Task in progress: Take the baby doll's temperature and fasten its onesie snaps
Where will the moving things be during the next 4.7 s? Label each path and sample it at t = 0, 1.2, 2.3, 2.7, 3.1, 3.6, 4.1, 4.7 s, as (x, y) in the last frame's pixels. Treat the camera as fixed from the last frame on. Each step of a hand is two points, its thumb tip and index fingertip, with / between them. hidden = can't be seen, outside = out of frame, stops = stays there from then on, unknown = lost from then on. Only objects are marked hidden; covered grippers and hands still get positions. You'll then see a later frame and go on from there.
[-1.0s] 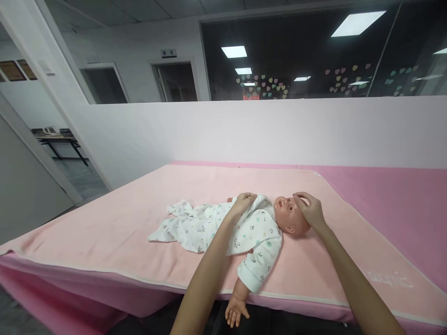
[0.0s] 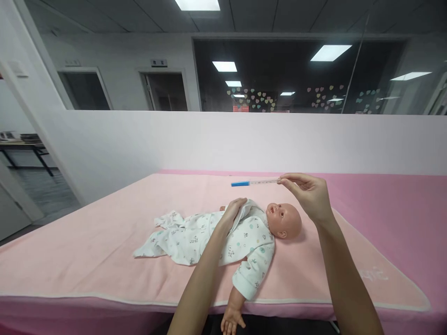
clear thermometer with blue cap: (257, 182) hidden (298, 258) stops
left hand: (248, 199)/(249, 206) (216, 246)/(223, 243) (251, 211)/(254, 217) (254, 218)/(255, 217) (256, 216)/(256, 222) (257, 221)/(256, 221) (255, 216)/(255, 220) (254, 220)/(255, 220)
right hand: (283, 181)/(281, 179) (286, 254)/(281, 248) (259, 223)/(251, 218) (259, 222)/(251, 218) (258, 221)/(252, 216) (258, 221)/(255, 215) (258, 220)/(256, 216) (259, 221)/(252, 218)

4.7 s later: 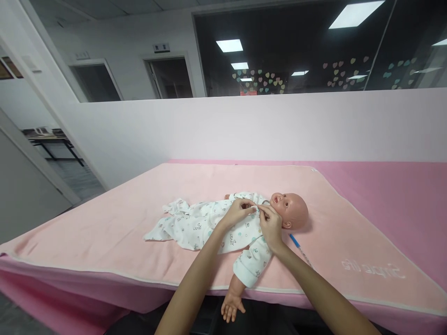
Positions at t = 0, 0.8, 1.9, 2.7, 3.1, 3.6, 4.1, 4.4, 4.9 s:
left hand: (256, 210)/(258, 210) (240, 216)/(247, 211) (240, 215)/(244, 210) (238, 216)/(241, 203) (242, 214)/(243, 214) (235, 220)/(239, 213) (221, 218)/(227, 213) (222, 221)/(226, 217) (227, 224)/(228, 220)
right hand: (262, 210)/(255, 207) (250, 216)/(244, 216) (247, 210)/(243, 213) (247, 212)/(242, 213) (248, 211)/(243, 214) (247, 215)/(238, 215) (231, 221)/(230, 221) stops

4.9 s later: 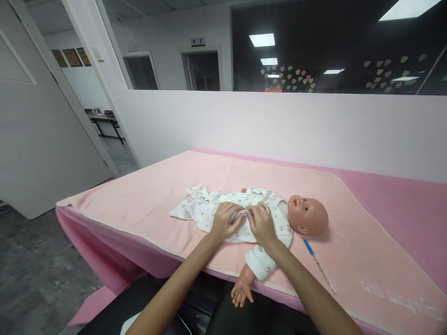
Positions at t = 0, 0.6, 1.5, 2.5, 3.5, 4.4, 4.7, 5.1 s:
left hand: (243, 215)/(244, 212) (242, 215)/(242, 215) (242, 215)/(242, 213) (241, 216)/(242, 215) (239, 217)/(238, 218) (232, 211)/(228, 206) (229, 202)/(235, 197) (241, 191)/(244, 190)
right hand: (248, 212)/(245, 214) (249, 212)/(244, 213) (247, 213)/(247, 216) (246, 213)/(247, 218) (249, 211)/(247, 216) (254, 210)/(254, 212) (269, 206)/(264, 200) (319, 266)/(326, 260)

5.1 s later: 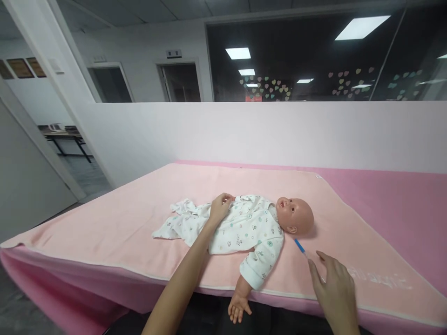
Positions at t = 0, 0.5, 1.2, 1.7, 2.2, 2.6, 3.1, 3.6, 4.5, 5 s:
clear thermometer with blue cap: (309, 260) (308, 250) (318, 260) (391, 182) (294, 202) (279, 221) (279, 229) (299, 262) (302, 256) (304, 253)
left hand: (230, 200)/(233, 199) (231, 203)/(235, 202) (233, 202)/(236, 202) (232, 202)/(236, 203) (233, 203)/(236, 203) (233, 202)/(236, 203) (233, 203)/(237, 204) (231, 201)/(234, 201) (266, 215)/(268, 213) (264, 217)/(267, 216)
right hand: (311, 263)/(316, 256) (308, 240)/(309, 245) (314, 252)/(316, 265) (362, 183)/(332, 192) (280, 198)/(277, 212) (283, 207)/(287, 225) (279, 215)/(272, 232) (290, 257)/(284, 256) (284, 247)/(280, 231) (262, 216)/(257, 209)

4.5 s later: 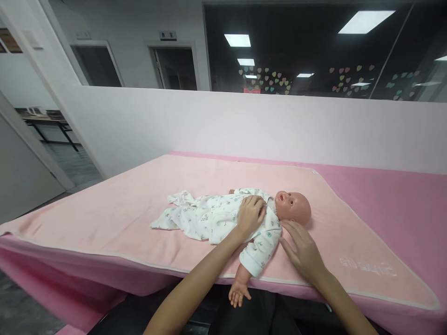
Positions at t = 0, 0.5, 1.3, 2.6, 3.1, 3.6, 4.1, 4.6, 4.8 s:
right hand: (282, 238)/(279, 222) (261, 208)/(256, 201) (264, 207)/(257, 200) (268, 207)/(262, 199) stops

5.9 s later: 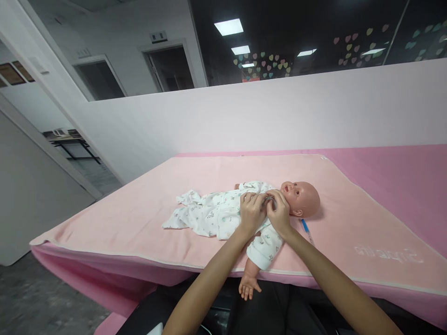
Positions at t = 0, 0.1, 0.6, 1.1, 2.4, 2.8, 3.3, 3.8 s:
left hand: (266, 200)/(268, 197) (266, 200)/(268, 197) (266, 200)/(267, 198) (267, 200)/(266, 199) (253, 198)/(258, 196) (249, 204)/(251, 205) (250, 202)/(252, 203) (252, 203)/(254, 201)
right hand: (273, 201)/(265, 194) (273, 201)/(266, 194) (274, 200)/(265, 195) (273, 200)/(266, 193) (277, 200)/(268, 196) (267, 203)/(260, 196) (260, 204)/(257, 203) (261, 202)/(258, 203)

